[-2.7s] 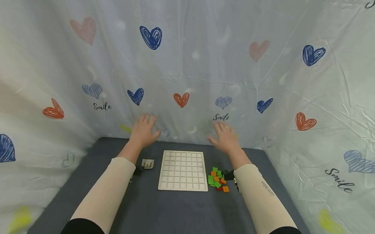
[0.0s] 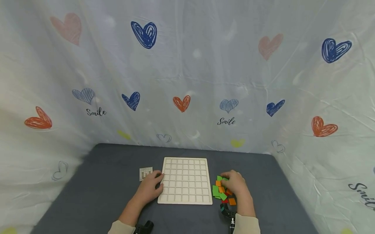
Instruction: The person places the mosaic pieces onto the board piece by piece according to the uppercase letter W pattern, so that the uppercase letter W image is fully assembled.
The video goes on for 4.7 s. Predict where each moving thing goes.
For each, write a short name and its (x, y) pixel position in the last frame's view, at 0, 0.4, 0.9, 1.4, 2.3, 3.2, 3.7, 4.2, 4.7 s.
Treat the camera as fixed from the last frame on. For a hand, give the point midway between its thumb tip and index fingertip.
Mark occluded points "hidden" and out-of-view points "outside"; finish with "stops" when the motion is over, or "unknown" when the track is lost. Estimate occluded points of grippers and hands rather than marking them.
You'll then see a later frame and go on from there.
green square tile: (220, 178) (220, 178) (220, 175) (202, 176) (199, 180) stops
orange square tile: (219, 183) (219, 183) (219, 183) (219, 183) (219, 183) (219, 183) (217, 182) (217, 181) (218, 175)
left hand: (162, 179) (162, 181) (163, 186) stops
right hand: (220, 179) (221, 180) (220, 177) (203, 177) (199, 181) (213, 172) (217, 182) (217, 183) (218, 177)

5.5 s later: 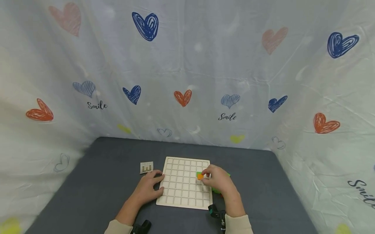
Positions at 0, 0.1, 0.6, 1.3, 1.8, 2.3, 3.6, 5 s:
green square tile: (227, 175) (227, 175) (227, 175) (227, 175) (227, 175) (227, 175) (228, 172) (199, 187)
right hand: (201, 179) (199, 180) (199, 183) (210, 170) (226, 170) (229, 175) (229, 175) (200, 187)

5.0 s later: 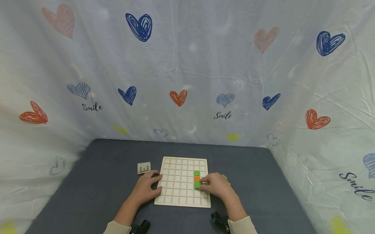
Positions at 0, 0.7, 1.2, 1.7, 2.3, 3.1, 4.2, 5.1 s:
right hand: (198, 186) (196, 187) (210, 176) (222, 188) (221, 188) (216, 187) (222, 188) (223, 189)

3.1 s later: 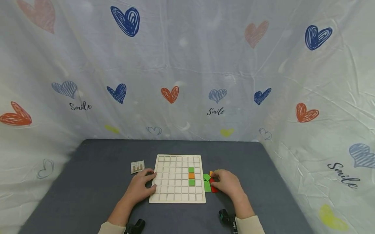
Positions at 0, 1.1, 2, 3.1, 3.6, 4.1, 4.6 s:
right hand: (211, 183) (216, 184) (218, 185) (216, 183) (217, 178) (216, 180) (216, 181)

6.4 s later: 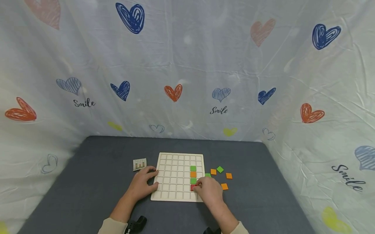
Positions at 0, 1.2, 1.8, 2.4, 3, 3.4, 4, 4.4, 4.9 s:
green square tile: (220, 169) (219, 170) (219, 170) (220, 170) (206, 168) (192, 177) (186, 187) stops
right hand: (194, 188) (218, 172) (218, 172) (221, 172) (207, 169) (192, 178) (187, 189) (186, 189) (199, 176)

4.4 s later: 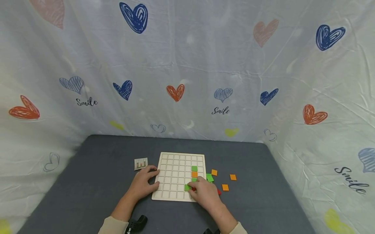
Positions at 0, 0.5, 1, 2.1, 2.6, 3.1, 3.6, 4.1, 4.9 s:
orange square tile: (214, 172) (214, 173) (214, 173) (193, 179) (180, 189) stops
right hand: (187, 189) (201, 177) (214, 175) (192, 180) (180, 190) (180, 188) (180, 187) (204, 174) (210, 178)

